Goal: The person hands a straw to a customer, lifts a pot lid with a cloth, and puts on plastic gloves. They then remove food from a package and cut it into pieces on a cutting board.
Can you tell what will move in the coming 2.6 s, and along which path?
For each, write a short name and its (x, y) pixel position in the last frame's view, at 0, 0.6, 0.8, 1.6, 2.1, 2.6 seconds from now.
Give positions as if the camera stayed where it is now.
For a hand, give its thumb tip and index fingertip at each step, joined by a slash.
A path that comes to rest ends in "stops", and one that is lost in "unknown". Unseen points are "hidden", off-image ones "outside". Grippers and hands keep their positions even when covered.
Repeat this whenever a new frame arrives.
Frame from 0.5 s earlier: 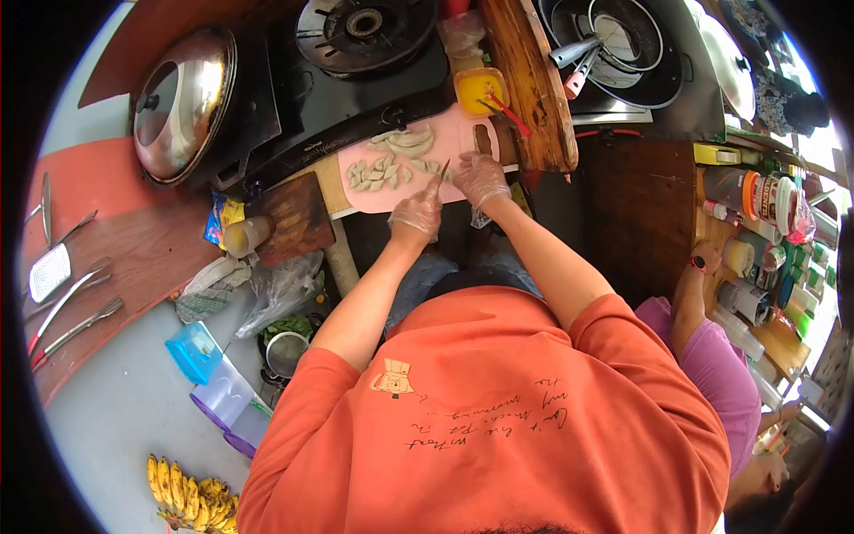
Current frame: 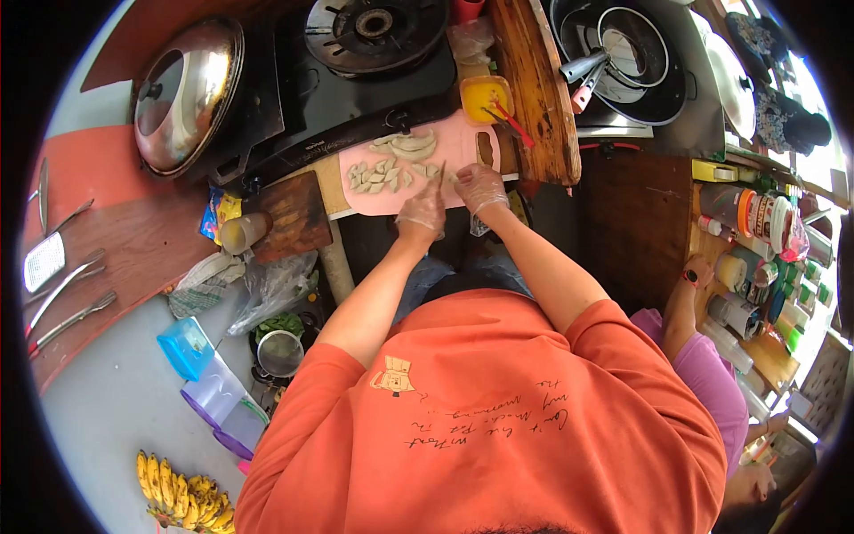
small kitchen knife: (440, 179) (448, 188) (426, 179) (447, 169) (461, 182) (425, 182)
pale dough-like food strip: (418, 154) (415, 156) (420, 158) (455, 169) (454, 165) (439, 169)
left hand: (437, 193)/(437, 173) (448, 198)/(449, 180) (430, 194)/(430, 174) (442, 188)/(447, 165) (453, 199)/(457, 179) (420, 201)/(421, 185)
right hand: (456, 177)/(462, 171) (430, 135)/(439, 135) (446, 156)/(451, 161) (467, 177)/(465, 183) (467, 174)/(466, 180) (451, 156)/(458, 162)

